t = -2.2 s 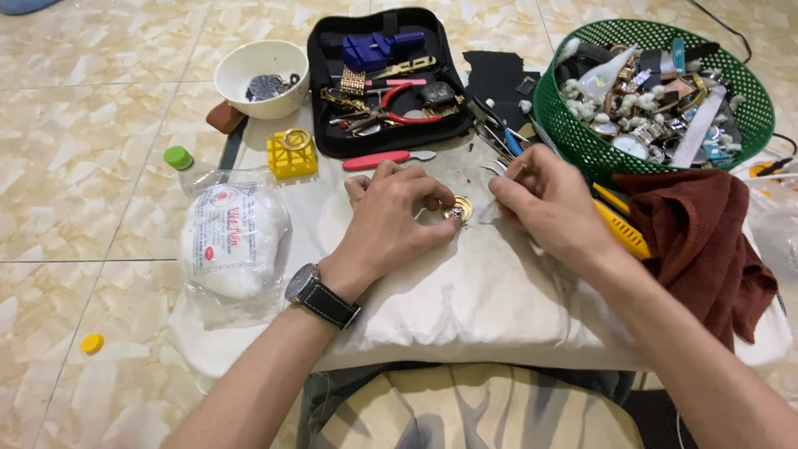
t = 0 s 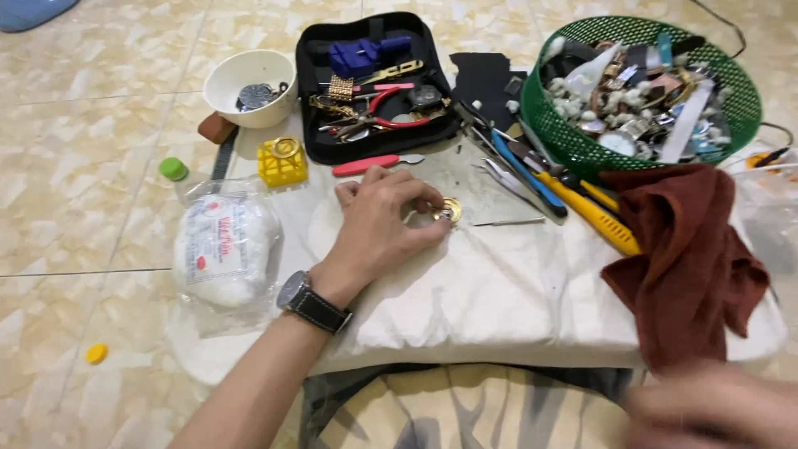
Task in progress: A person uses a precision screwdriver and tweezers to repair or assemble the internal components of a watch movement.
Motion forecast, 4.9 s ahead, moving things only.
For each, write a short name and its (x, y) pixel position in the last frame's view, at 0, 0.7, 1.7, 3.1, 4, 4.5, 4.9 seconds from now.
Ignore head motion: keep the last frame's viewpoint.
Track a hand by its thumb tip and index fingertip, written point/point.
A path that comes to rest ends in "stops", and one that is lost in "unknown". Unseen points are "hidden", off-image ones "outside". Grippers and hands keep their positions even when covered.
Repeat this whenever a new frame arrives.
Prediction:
thin metal precision screwdriver: (510, 222) (510, 222) (498, 210) (488, 204) stops
right hand: (594, 423)/outside (493, 202)/(488, 184) (489, 212)/(495, 209) (470, 204)/(463, 196) stops

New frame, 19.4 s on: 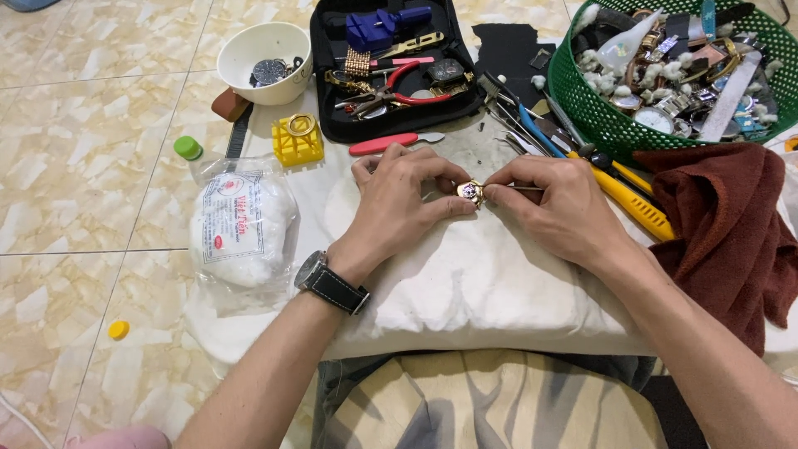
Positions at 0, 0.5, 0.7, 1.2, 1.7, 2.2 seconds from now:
thin metal precision screwdriver: (515, 188) (515, 187) (515, 187) (515, 187) (512, 175) (507, 139)
right hand: (493, 185)/(485, 186) (493, 186)/(485, 186) (493, 186)/(486, 185) (491, 187)/(485, 187) (514, 180)/(491, 154) (515, 131)/(500, 125)

